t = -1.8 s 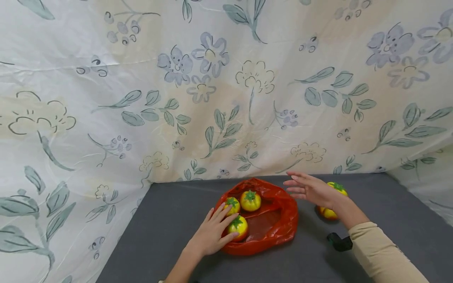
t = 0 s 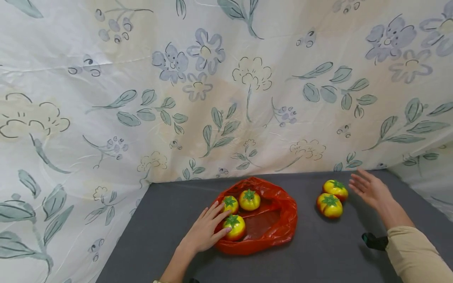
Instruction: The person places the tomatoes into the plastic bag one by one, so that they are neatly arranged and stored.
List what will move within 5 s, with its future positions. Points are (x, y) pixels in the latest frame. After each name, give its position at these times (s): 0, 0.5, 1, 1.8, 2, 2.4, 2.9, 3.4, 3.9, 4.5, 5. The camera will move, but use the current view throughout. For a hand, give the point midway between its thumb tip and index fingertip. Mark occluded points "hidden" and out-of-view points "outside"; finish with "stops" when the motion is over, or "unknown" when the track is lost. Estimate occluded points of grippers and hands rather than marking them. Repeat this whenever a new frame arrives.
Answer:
yellow-red tomato with green stem: (335, 190) (335, 190) (335, 190) (333, 188) (334, 188) (339, 184) (337, 174) (320, 172) (306, 174) (292, 179) (283, 185)
right hand: (361, 167) (359, 176) (350, 181) (341, 185) (342, 186) (348, 180) (346, 169) (326, 168) (311, 170) (297, 174) (287, 181)

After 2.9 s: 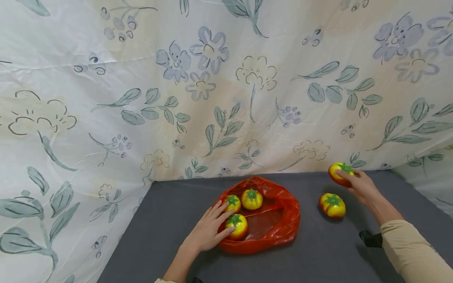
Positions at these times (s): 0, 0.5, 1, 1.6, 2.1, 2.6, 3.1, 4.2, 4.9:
yellow-red tomato with green stem: (341, 175) (324, 173) (310, 174) (296, 179) (288, 186) (279, 191) (272, 197) (260, 213) (258, 219)
right hand: (350, 169) (330, 169) (315, 171) (301, 175) (290, 181) (282, 187) (275, 193) (262, 208) (259, 214)

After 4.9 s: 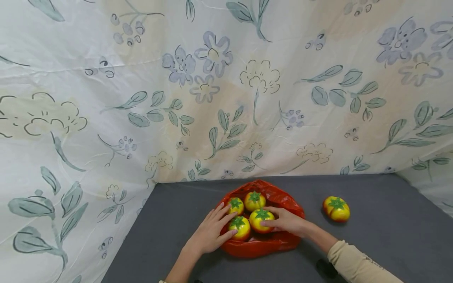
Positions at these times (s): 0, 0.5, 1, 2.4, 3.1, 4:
right hand: (263, 216) (261, 221) (262, 221) (288, 189) (309, 178) (338, 174)

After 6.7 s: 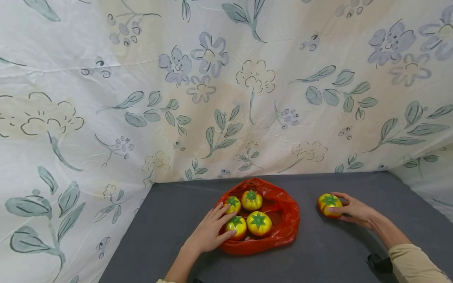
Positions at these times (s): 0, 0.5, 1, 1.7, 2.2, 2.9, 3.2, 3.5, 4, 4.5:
yellow-red tomato with green stem: (330, 206) (331, 203) (333, 198) (328, 190) (321, 186) (306, 185) (300, 185) (292, 188) (282, 192) (277, 197)
right hand: (334, 202) (336, 201) (339, 195) (334, 186) (327, 183) (311, 181) (305, 182) (297, 183) (285, 188) (280, 195)

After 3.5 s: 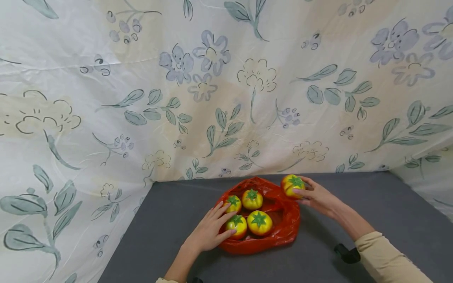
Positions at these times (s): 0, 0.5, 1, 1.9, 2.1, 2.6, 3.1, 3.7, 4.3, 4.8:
yellow-red tomato with green stem: (293, 187) (283, 191) (278, 197) (273, 204) (273, 204) (271, 206) (270, 208) stops
right hand: (298, 182) (286, 187) (280, 194) (275, 201) (275, 202) (274, 204) (273, 207) (273, 207) (276, 207) unknown

